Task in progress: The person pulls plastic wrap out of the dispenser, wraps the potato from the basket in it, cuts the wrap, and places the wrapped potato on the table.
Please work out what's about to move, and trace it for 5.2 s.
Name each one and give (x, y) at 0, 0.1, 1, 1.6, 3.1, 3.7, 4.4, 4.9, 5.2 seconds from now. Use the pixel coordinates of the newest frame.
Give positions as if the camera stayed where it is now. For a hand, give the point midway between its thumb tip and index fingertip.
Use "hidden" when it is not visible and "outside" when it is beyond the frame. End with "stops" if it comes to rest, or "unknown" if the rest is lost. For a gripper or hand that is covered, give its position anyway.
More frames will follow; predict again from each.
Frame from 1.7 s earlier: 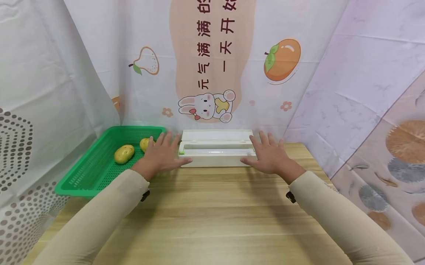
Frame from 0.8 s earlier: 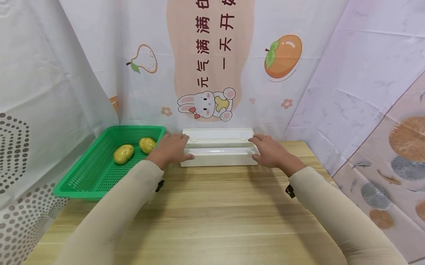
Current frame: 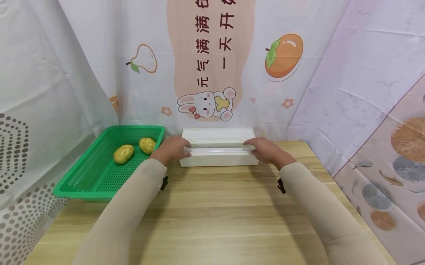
clear plastic wrap sheet: (218, 151) (218, 151) (218, 151) (219, 149) (219, 146) (220, 144) (220, 142) (221, 139) (221, 137)
left hand: (188, 152) (188, 154) (187, 152) (186, 148) (184, 141) (183, 138) (181, 132) (180, 129) (179, 126)
right hand: (248, 149) (247, 149) (247, 150) (249, 146) (252, 142) (256, 138) (258, 133) (260, 129) (261, 127)

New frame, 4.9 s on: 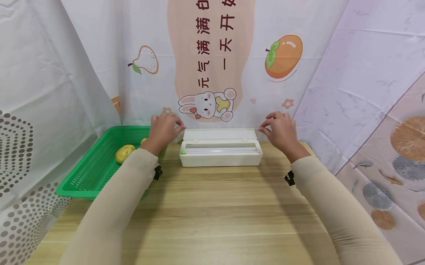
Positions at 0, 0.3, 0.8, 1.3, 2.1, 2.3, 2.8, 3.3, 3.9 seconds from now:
clear plastic wrap sheet: (221, 139) (222, 137) (222, 134) (224, 132) (224, 128) (224, 127) (224, 125) stops
left hand: (181, 129) (180, 126) (180, 121) (180, 115) (178, 105) (178, 103) (178, 100) (177, 96) (174, 92)
right hand: (260, 129) (261, 127) (264, 122) (267, 116) (269, 107) (270, 106) (272, 103) (275, 99) (278, 96)

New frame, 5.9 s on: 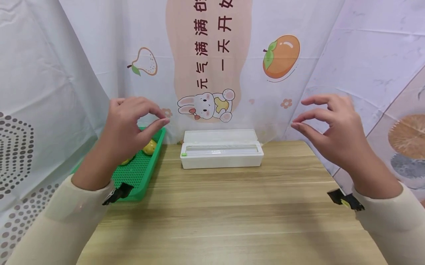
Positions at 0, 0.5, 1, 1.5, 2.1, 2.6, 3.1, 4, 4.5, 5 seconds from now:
clear plastic wrap sheet: (226, 135) (227, 155) (228, 182) (228, 195) (227, 197) stops
left hand: (162, 122) (162, 163) (165, 207) (175, 238) (180, 243) (183, 240) (181, 236) (179, 230) stops
right hand: (297, 127) (300, 169) (300, 210) (290, 239) (279, 237) (275, 234) (271, 232) (257, 187) (258, 194) (259, 195)

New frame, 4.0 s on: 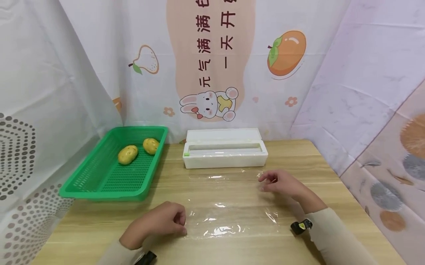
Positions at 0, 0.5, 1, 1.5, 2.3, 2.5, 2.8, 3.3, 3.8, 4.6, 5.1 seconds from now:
left hand: (182, 232) (181, 231) (182, 230) (182, 227) (162, 160) (152, 144) (145, 135) (144, 140) (146, 144) (147, 148) (144, 149)

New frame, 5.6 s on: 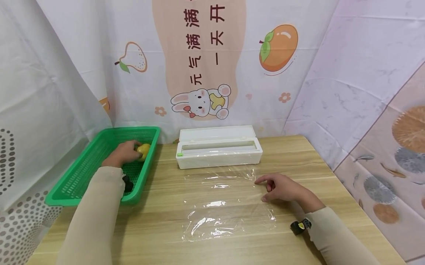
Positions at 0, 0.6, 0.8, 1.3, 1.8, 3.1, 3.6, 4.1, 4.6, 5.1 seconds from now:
yellow potato: (143, 151) (143, 152) (142, 151) (140, 143) (133, 128) (149, 138) (180, 150) (199, 162) (214, 178) (225, 194)
left hand: (136, 151) (138, 152) (137, 151) (135, 143) (129, 127) (144, 138) (175, 150) (196, 163) (212, 178) (223, 192)

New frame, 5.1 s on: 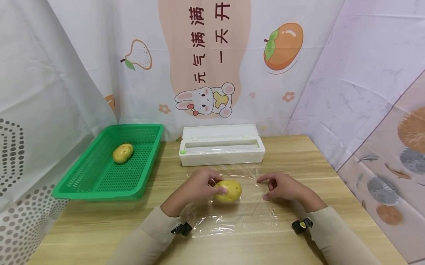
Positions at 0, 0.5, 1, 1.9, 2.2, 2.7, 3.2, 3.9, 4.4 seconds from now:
left hand: (226, 189) (228, 195) (227, 194) (225, 191) (224, 190) (208, 194) (193, 220) (186, 242) (185, 240)
right hand: (261, 192) (261, 192) (261, 192) (261, 192) (260, 192) (262, 191) (267, 203) (272, 233) (272, 232)

